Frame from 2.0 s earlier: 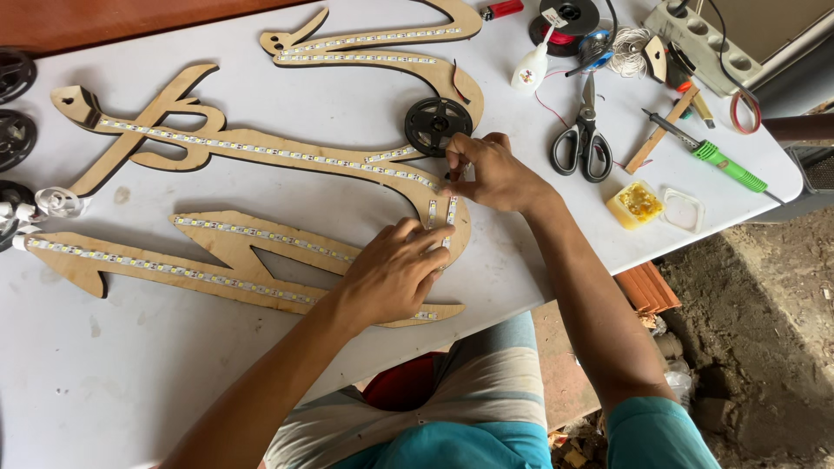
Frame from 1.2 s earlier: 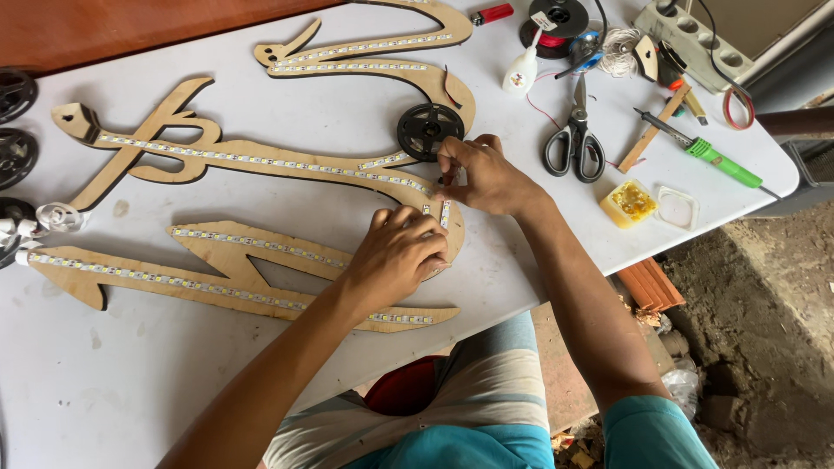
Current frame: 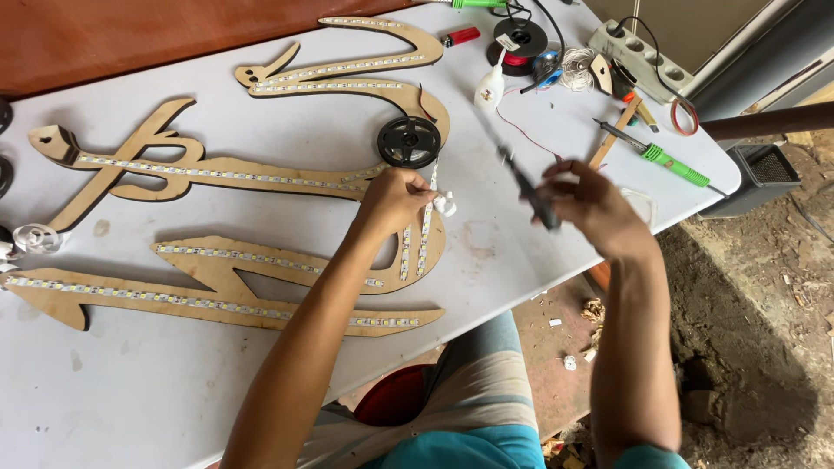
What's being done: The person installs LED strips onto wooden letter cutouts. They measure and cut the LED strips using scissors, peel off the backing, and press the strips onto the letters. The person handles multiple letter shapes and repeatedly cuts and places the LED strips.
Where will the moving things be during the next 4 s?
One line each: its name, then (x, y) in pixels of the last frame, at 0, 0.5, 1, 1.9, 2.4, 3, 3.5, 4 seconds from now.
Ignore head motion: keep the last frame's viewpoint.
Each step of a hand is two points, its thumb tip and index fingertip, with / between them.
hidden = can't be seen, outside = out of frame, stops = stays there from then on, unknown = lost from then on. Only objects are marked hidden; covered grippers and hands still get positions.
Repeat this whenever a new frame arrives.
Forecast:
black-handled scissors: (524, 182) (515, 244) (506, 229) (505, 223) (518, 216) (536, 203) (511, 188) (523, 187)
left hand: (435, 198)/(433, 193) (435, 198)/(433, 193) (434, 197)/(434, 193) (432, 200)/(432, 196) (430, 194)/(431, 188) (436, 227)/(427, 195) (428, 201)/(426, 188) (434, 185)/(442, 179)
right hand: (539, 213)/(538, 178) (518, 265)/(515, 243) (507, 247)/(501, 229) (511, 241)/(503, 219) (532, 240)/(521, 214) (546, 223)/(533, 204) (504, 211)/(534, 194) (436, 197)/(428, 181)

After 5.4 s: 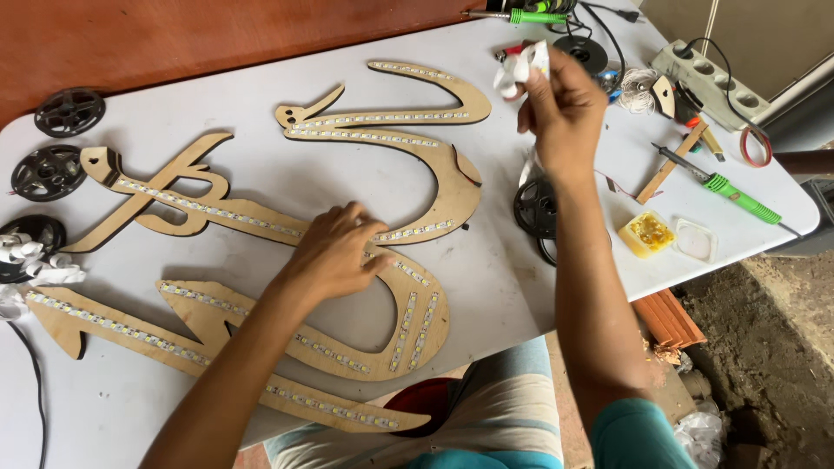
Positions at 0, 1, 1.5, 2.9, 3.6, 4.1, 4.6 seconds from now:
white LED strip: (524, 72) (481, 130) (474, 144) (471, 136) (460, 144) (454, 148) (453, 148)
left hand: (392, 259)/(383, 229) (428, 118)/(425, 106) (459, 150)/(458, 149) (449, 180)/(444, 181) (432, 200)/(433, 201) (437, 203)/(438, 202) (437, 212)/(438, 201)
right hand: (524, 68)/(522, 55) (492, 131)/(480, 121) (483, 134)/(492, 135) (480, 153)/(485, 120) (459, 156)/(461, 154) (457, 161)/(457, 154) (454, 166)/(455, 148)

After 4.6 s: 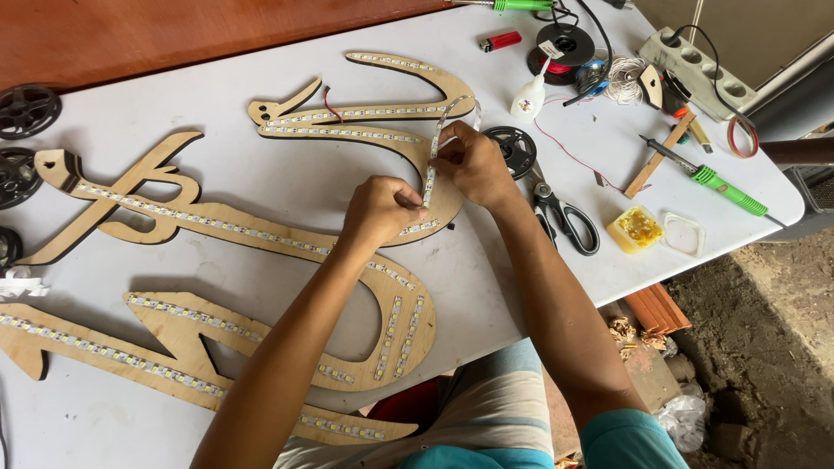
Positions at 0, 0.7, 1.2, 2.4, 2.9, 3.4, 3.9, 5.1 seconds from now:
left hand: (420, 214)/(421, 202) (422, 213)/(426, 194) (419, 212)/(426, 202) (420, 214)/(427, 195) (425, 213)/(430, 192) (432, 210)/(433, 195) (426, 199)/(434, 190) (423, 197)/(429, 195)
right hand: (437, 165)/(437, 146) (446, 164)/(435, 156) (460, 121)/(452, 117) (432, 143)/(436, 141) stops

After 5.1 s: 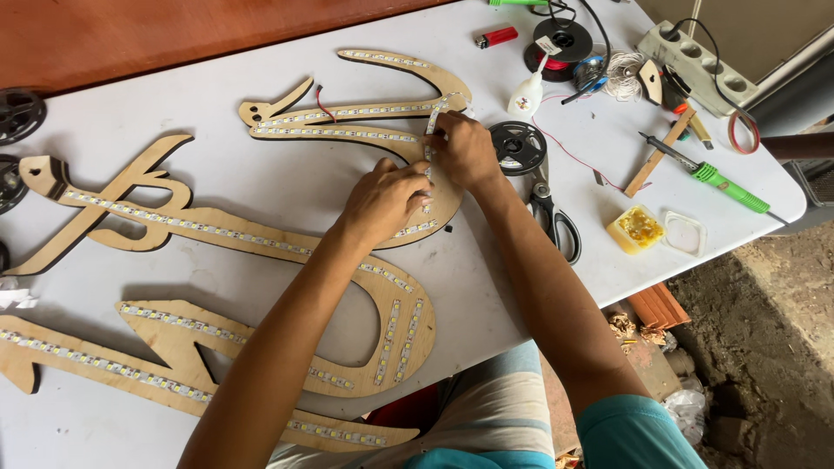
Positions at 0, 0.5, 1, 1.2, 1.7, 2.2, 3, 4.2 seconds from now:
black-handled scissors: (547, 211) (547, 211) (547, 211) (547, 211) (547, 211) (547, 211) (535, 212) (501, 176)
white LED strip: (430, 139) (433, 136) (432, 131) (433, 132) (434, 134) (436, 128) (434, 125) (430, 119)
left hand: (420, 198)/(426, 195) (423, 197)/(432, 190) (425, 201)/(424, 189) (424, 203)/(422, 190) (431, 209)/(426, 190) (430, 150)/(428, 138) (437, 147)/(430, 140) (434, 126)/(432, 131)
right hand: (429, 137)/(436, 136) (428, 138)/(437, 138) (427, 139)/(429, 138) (427, 141)/(429, 139) (431, 142)/(430, 142) (442, 143)/(433, 137) (520, 239)/(555, 220) (494, 200)/(493, 167)

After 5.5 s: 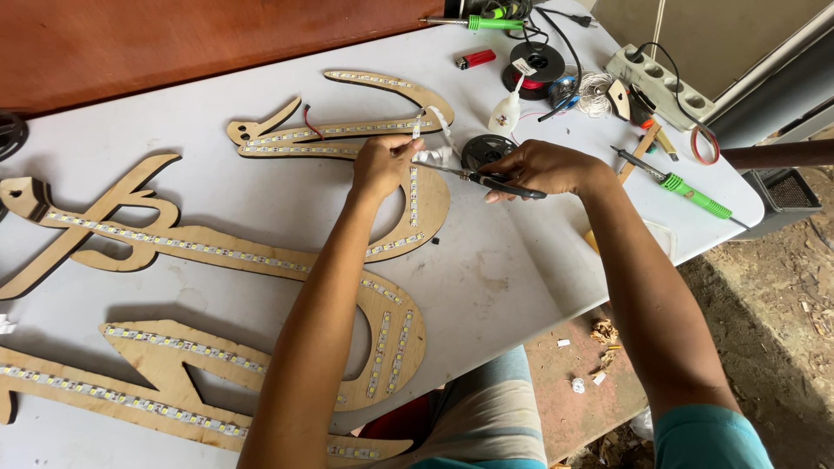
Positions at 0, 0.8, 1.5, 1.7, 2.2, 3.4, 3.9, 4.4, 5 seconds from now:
black-handled scissors: (485, 181) (492, 230) (500, 250) stops
white LED strip: (417, 133) (414, 124) (430, 134) (437, 137) (463, 145) (449, 143) (447, 145) (439, 148) (464, 176)
left hand: (422, 142)/(419, 144) (409, 143)/(413, 150) (429, 149)/(430, 152) (437, 152)/(440, 153) (452, 165)/(456, 169) (441, 162)/(439, 160) (435, 169)/(433, 172) (441, 172)/(436, 179) (431, 217)/(430, 218)
right hand: (487, 204)/(482, 172) (488, 249)/(505, 235) (458, 169)/(445, 142) (448, 163)/(439, 142) (469, 184)/(464, 176) (444, 172)/(445, 163) (444, 174)/(437, 166) (447, 174)/(438, 170) (517, 144)/(514, 136)

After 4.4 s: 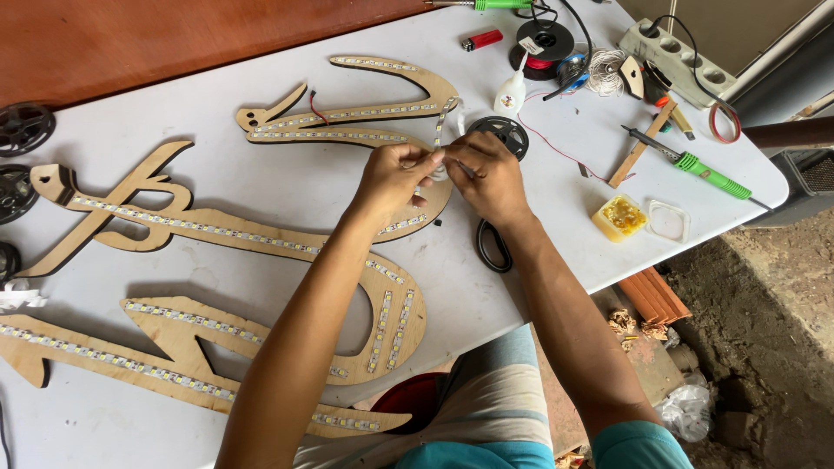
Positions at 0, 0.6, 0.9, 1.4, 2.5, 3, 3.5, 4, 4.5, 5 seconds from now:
white LED strip: (440, 130) (467, 159) (450, 158) (437, 163) (434, 159) (432, 155) stops
left hand: (442, 155)/(438, 162) (433, 200)/(432, 201) (432, 197)/(433, 197) (426, 204)/(422, 207) (434, 204)/(424, 195) (434, 207)/(431, 180) (432, 205)/(432, 181) (434, 205)/(429, 177) (438, 204)/(430, 174) (439, 207)/(435, 180)
right hand: (448, 156)/(439, 152) (522, 125)/(519, 117) (452, 152)/(446, 173) (432, 157)/(437, 157) (430, 161)/(435, 159) (425, 159)/(434, 152) (437, 154)/(431, 144) (437, 151)/(431, 147) (440, 152)/(430, 145) (438, 139)/(430, 134)

